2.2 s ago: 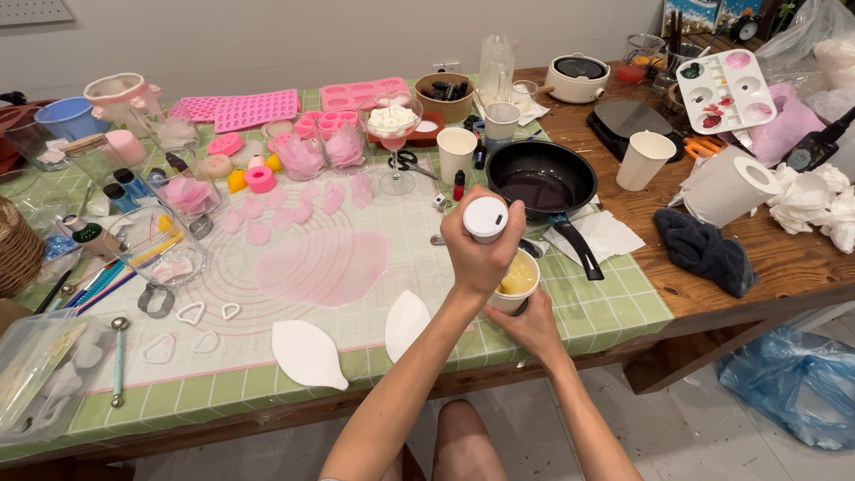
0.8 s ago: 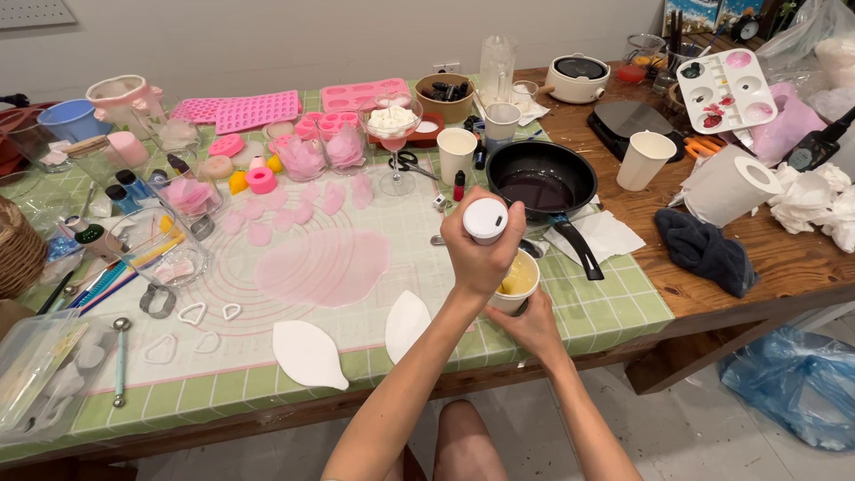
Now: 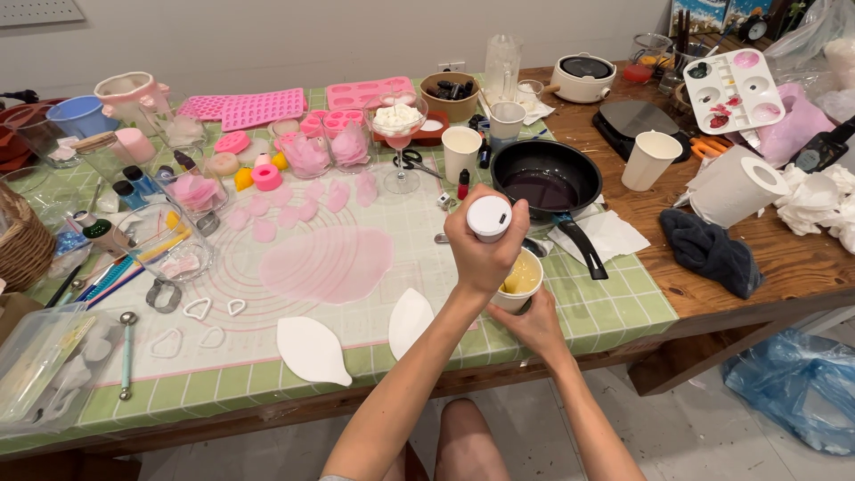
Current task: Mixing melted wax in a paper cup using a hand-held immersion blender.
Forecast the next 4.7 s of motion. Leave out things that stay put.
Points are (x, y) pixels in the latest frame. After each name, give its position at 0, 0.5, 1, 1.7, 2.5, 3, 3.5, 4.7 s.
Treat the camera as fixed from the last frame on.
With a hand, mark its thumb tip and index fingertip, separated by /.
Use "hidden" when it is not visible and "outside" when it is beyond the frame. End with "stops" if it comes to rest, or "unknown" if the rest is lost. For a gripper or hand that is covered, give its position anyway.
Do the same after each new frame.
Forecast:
white hand-held immersion blender: (489, 223) (491, 222) (495, 224) (505, 223) (501, 224) (501, 224) (500, 224) (527, 221)
left hand: (524, 205)/(509, 218) (525, 204)/(510, 218) (531, 207)/(513, 220) (541, 205)/(524, 217) (536, 206)/(518, 218) (537, 207)/(519, 219) (534, 206)/(518, 218) (562, 207)/(544, 216)

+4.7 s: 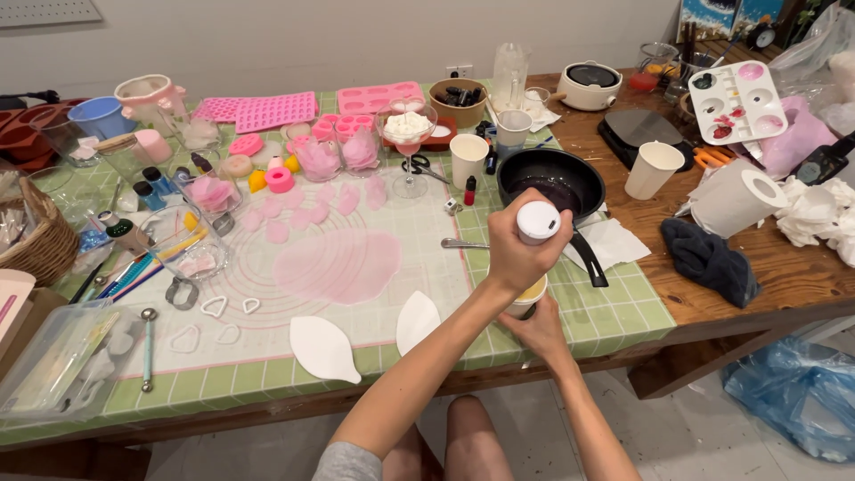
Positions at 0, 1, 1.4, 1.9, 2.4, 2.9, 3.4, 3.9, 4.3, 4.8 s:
white hand-held immersion blender: (536, 227) (513, 233) (515, 232) (517, 227) (528, 223) (526, 219) (521, 219) (510, 213) (513, 214) (527, 218)
left hand: (570, 214)/(552, 223) (548, 218)/(531, 229) (549, 217)/(534, 227) (552, 213)/(534, 222) (564, 207)/(545, 217) (562, 206)/(543, 216) (558, 205)/(540, 215) (545, 199)/(528, 210) (549, 200)/(532, 210) (562, 205)/(545, 213)

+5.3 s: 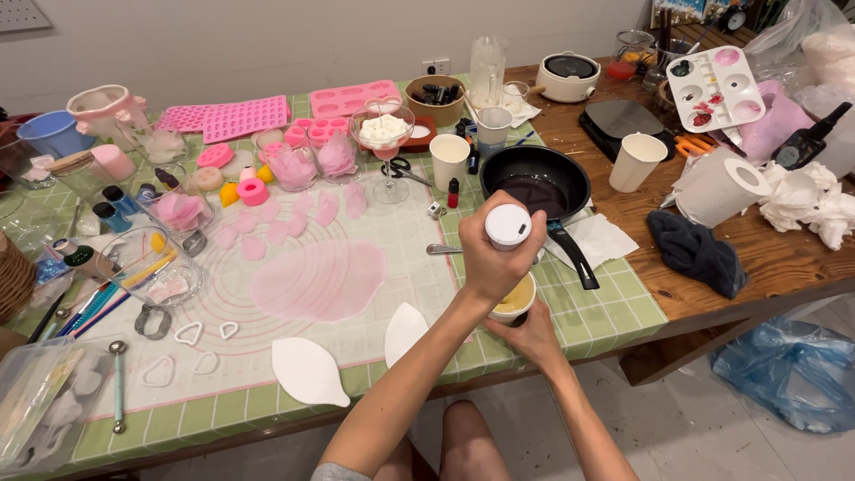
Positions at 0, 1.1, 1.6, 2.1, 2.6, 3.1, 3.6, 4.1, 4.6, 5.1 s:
white hand-held immersion blender: (508, 231) (516, 235) (512, 235) (513, 237) (514, 236) (526, 234) (523, 233) (521, 232) (520, 228) (527, 215)
left hand: (544, 216)/(527, 225) (553, 224)/(533, 232) (549, 223)/(531, 233) (548, 224)/(530, 233) (550, 224)/(530, 233) (564, 223)/(544, 231) (559, 221)/(541, 230) (558, 220)/(540, 229) (556, 215)/(538, 224) (561, 203)/(545, 211)

